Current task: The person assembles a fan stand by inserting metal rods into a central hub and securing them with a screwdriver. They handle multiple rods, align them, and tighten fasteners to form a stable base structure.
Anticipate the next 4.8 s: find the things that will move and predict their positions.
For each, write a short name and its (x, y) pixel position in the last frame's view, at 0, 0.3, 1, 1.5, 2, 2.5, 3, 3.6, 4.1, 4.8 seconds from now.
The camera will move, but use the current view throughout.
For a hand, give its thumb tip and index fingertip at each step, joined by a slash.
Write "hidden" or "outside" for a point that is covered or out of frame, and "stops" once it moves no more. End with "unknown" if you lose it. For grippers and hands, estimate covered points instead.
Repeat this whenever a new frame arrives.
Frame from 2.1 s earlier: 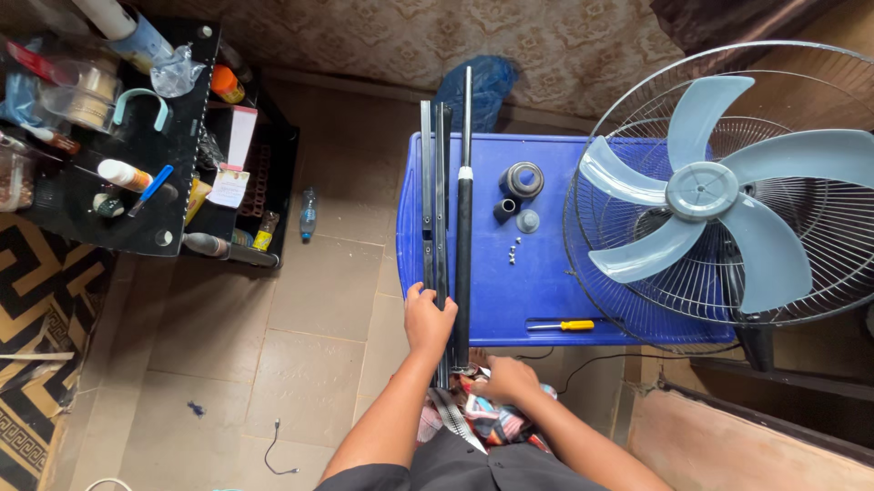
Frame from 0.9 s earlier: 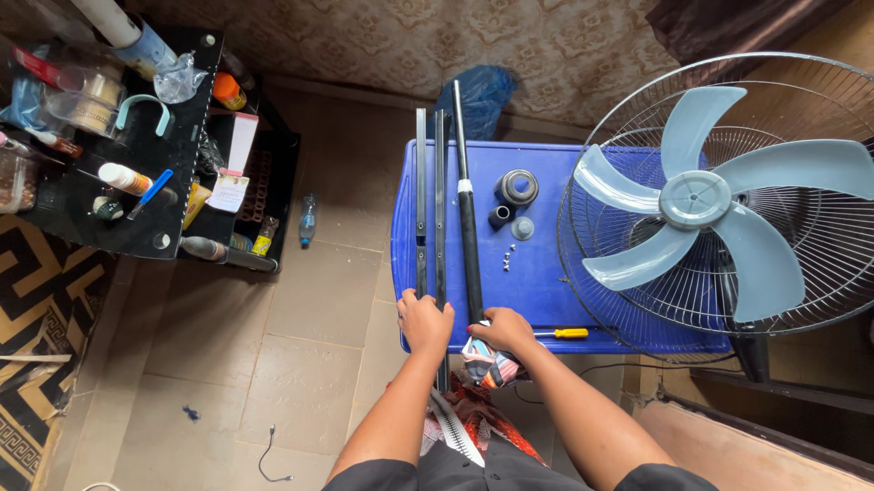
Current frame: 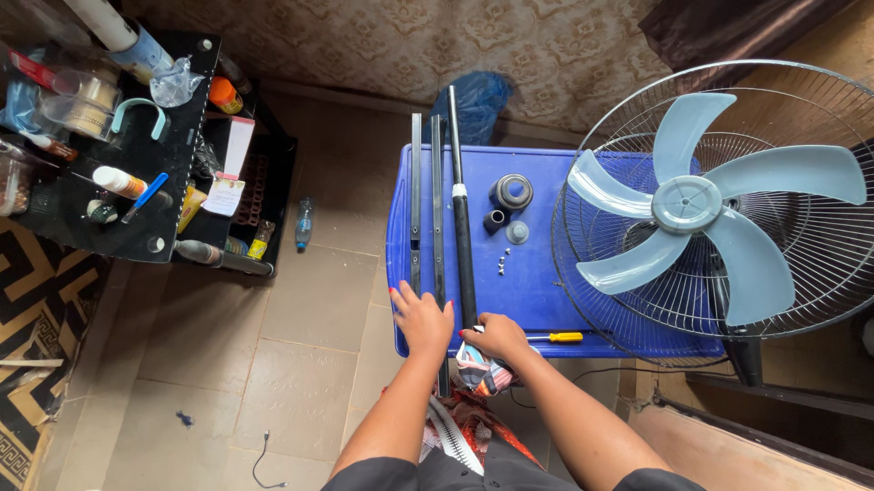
black telescopic pole with white collar: (462, 233) (461, 233) (462, 233) (463, 234) (464, 233) (458, 234) (487, 277) (587, 284) (597, 267) (588, 227)
colorful patterned cloth: (482, 370) (482, 371) (483, 372) (485, 374) (488, 374) (478, 420) (540, 363) (542, 313) (489, 392) (492, 371)
left hand: (449, 303)/(426, 302) (446, 300)/(425, 296) (439, 299)/(420, 297) (439, 298)/(416, 296) (445, 301)/(421, 290) (478, 310)/(470, 307) (488, 353)/(479, 355) (463, 460)/(454, 434) (479, 468)/(484, 445) (443, 368)/(491, 385)
right hand: (462, 335)/(481, 330) (463, 336)/(481, 326) (462, 337)/(480, 326) (461, 338)/(481, 332) (466, 335)/(482, 331) (459, 383)/(480, 371) (577, 293)/(536, 293) (579, 252)/(572, 240) (496, 369)/(495, 353) (500, 351)/(503, 328)

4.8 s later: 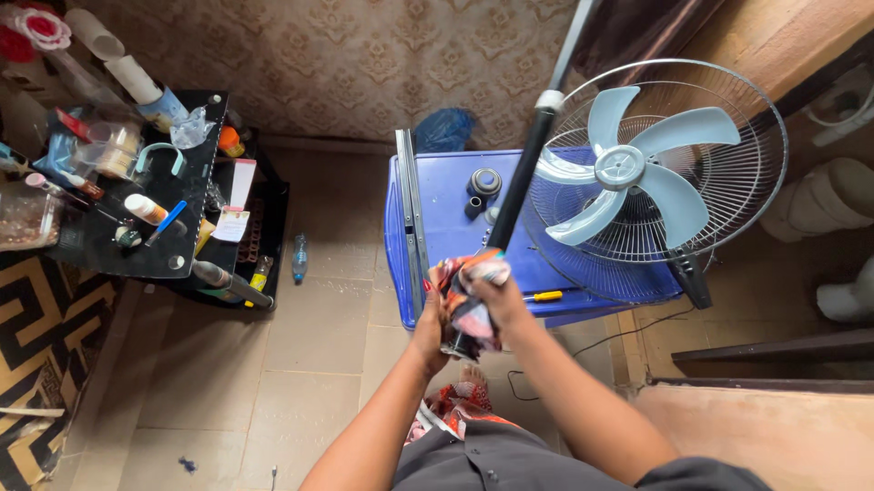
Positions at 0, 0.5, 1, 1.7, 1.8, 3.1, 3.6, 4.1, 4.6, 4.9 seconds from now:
black telescopic pole with white collar: (524, 170) (489, 164) (443, 168) (396, 163) (390, 164) (396, 160) (411, 172) (408, 174) (434, 172) (454, 192)
colorful patterned cloth: (468, 297) (473, 316) (474, 344) (500, 320) (499, 325) (520, 348) (477, 355) (525, 359) (570, 407) (563, 429)
left hand: (428, 285)/(468, 300) (455, 259)/(437, 250) (467, 217)/(464, 235) (431, 213)/(431, 220) (429, 210)/(427, 224) (439, 218)/(436, 226) (448, 220)/(442, 233) (449, 218)/(445, 230) (466, 228)/(458, 234) (488, 240)/(479, 253)
right hand: (472, 278)/(473, 262) (464, 315)/(473, 291) (471, 353)/(459, 341) (502, 311)/(487, 303) (503, 308)/(487, 299) (516, 310)/(511, 319) (465, 357)/(459, 333) (496, 390)/(495, 374) (563, 428)/(560, 409) (512, 357)/(510, 337)

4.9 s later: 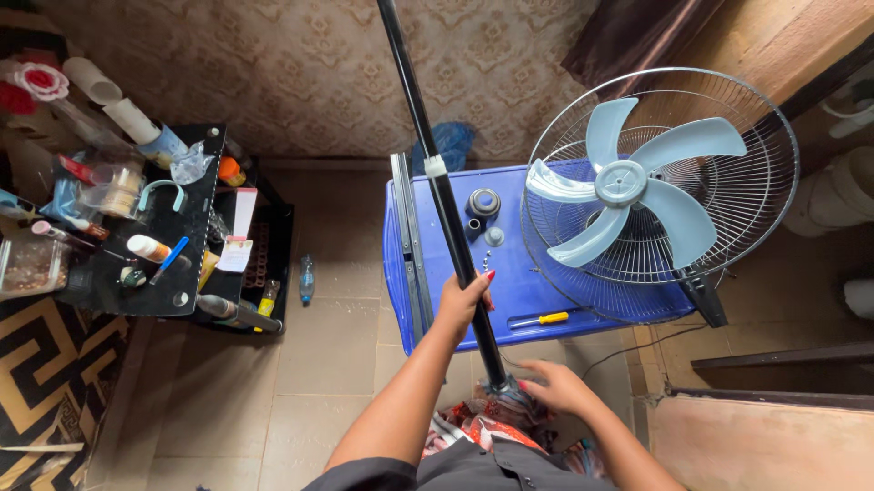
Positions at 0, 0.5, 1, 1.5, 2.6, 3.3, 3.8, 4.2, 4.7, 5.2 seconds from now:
black telescopic pole with white collar: (452, 225) (451, 232) (440, 254) (442, 253) (455, 231) (442, 222) (444, 241) (454, 251) stops
left hand: (491, 273)/(482, 286) (489, 282)/(480, 280) (424, 321)/(415, 314) (416, 330)/(403, 318) (433, 298)/(424, 283) (464, 258)/(446, 236) (401, 326)/(392, 322) (407, 338)/(395, 330) (413, 333)/(397, 317) (417, 328)/(396, 308)
right hand: (527, 385)/(522, 363) (476, 354)/(478, 335) (458, 347)/(460, 328) (453, 340)/(466, 320) (463, 332)/(464, 315) (474, 329)/(469, 306) (478, 333)/(477, 314) (483, 333)/(493, 312) (482, 329)/(495, 306) (428, 311)/(440, 290)

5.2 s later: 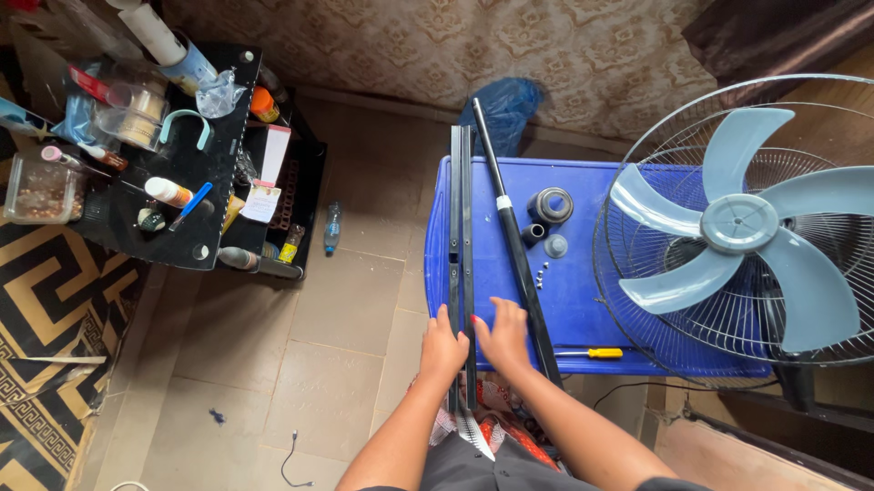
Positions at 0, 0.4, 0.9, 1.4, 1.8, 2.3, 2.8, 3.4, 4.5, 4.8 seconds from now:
black metal base bar with holes: (453, 258) (448, 258) (438, 268) (480, 269) (485, 279) (483, 284) (485, 282) (484, 278) (501, 302) (509, 306)
black metal base bar: (467, 258) (480, 260) (515, 268) (526, 276) (505, 277) (485, 284) (489, 279) (489, 273) (503, 304) (509, 306)
left hand: (461, 334)/(440, 305) (455, 330)/(439, 308) (438, 338)/(422, 316) (442, 347)/(438, 319) (443, 352)/(442, 323) (433, 353)/(437, 324) (432, 347)/(438, 320) (427, 350)/(434, 318) (434, 355)/(451, 319) (488, 355)/(479, 305)
right hand: (476, 319)/(494, 297) (479, 306)/(480, 300) (516, 319)/(510, 318) (544, 323)/(529, 322) (523, 330)/(528, 308) (524, 332)/(530, 305) (519, 328)/(527, 304) (520, 311)/(515, 295) (509, 334)/(507, 310) (521, 338)/(504, 311)

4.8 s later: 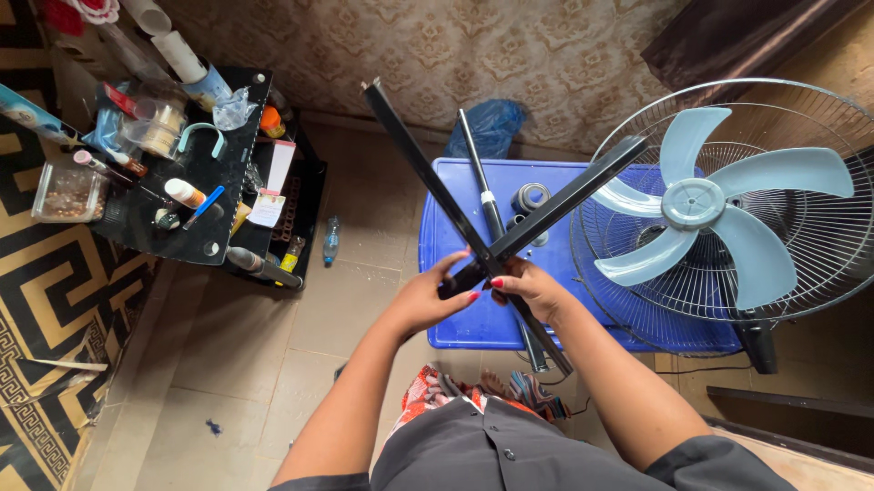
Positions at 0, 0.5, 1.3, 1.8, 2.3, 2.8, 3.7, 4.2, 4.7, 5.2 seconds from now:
black metal base bar: (485, 258) (478, 262) (473, 257) (470, 264) (467, 279) (469, 263) (483, 267) (474, 259) stops
left hand: (468, 298)/(460, 259) (476, 291)/(468, 272) (469, 286)/(463, 267) (468, 296)/(467, 277) (463, 300)/(464, 277) (468, 292)/(469, 277) (474, 297)/(465, 282) (456, 292)/(449, 284) stops
right hand: (495, 282)/(482, 267) (489, 285)/(479, 272) (490, 268)/(477, 283) (479, 283)/(484, 289) (470, 304)/(471, 275) (481, 276)/(487, 292) (494, 283)/(483, 288) (481, 287)/(483, 276) (478, 288)/(496, 281) (480, 286)/(495, 280)

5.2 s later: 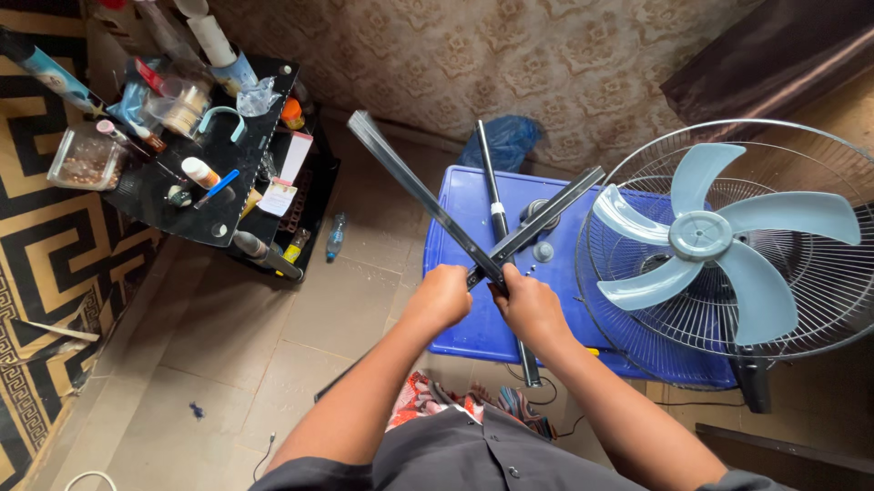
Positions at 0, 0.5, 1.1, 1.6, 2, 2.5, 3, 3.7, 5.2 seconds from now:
black telescopic pole with white collar: (504, 243) (504, 243) (504, 243) (504, 243) (504, 243) (504, 243) (504, 243) (552, 222) (577, 246)
black metal base bar with holes: (490, 262) (489, 259) (486, 265) (474, 266) (467, 254) (449, 240) (420, 243) (415, 248) (451, 256)
black metal base bar: (489, 266) (489, 262) (483, 265) (476, 263) (465, 252) (451, 238) (421, 243) (415, 249) (450, 254)
left hand: (465, 296)/(460, 288) (466, 293)/(463, 282) (467, 295)/(463, 283) (459, 293)/(452, 283) (461, 282)/(453, 265) (451, 267)/(446, 263) (424, 270)/(421, 271) (420, 276)/(417, 277) (445, 274)/(441, 263)
right hand: (492, 289)/(507, 284) (490, 288)/(501, 277) (488, 292)/(503, 283) (486, 308)/(491, 285) (494, 301)/(501, 280) (555, 294)/(565, 267) (525, 326)/(547, 313) (543, 307)/(557, 289) (561, 323)/(580, 315)

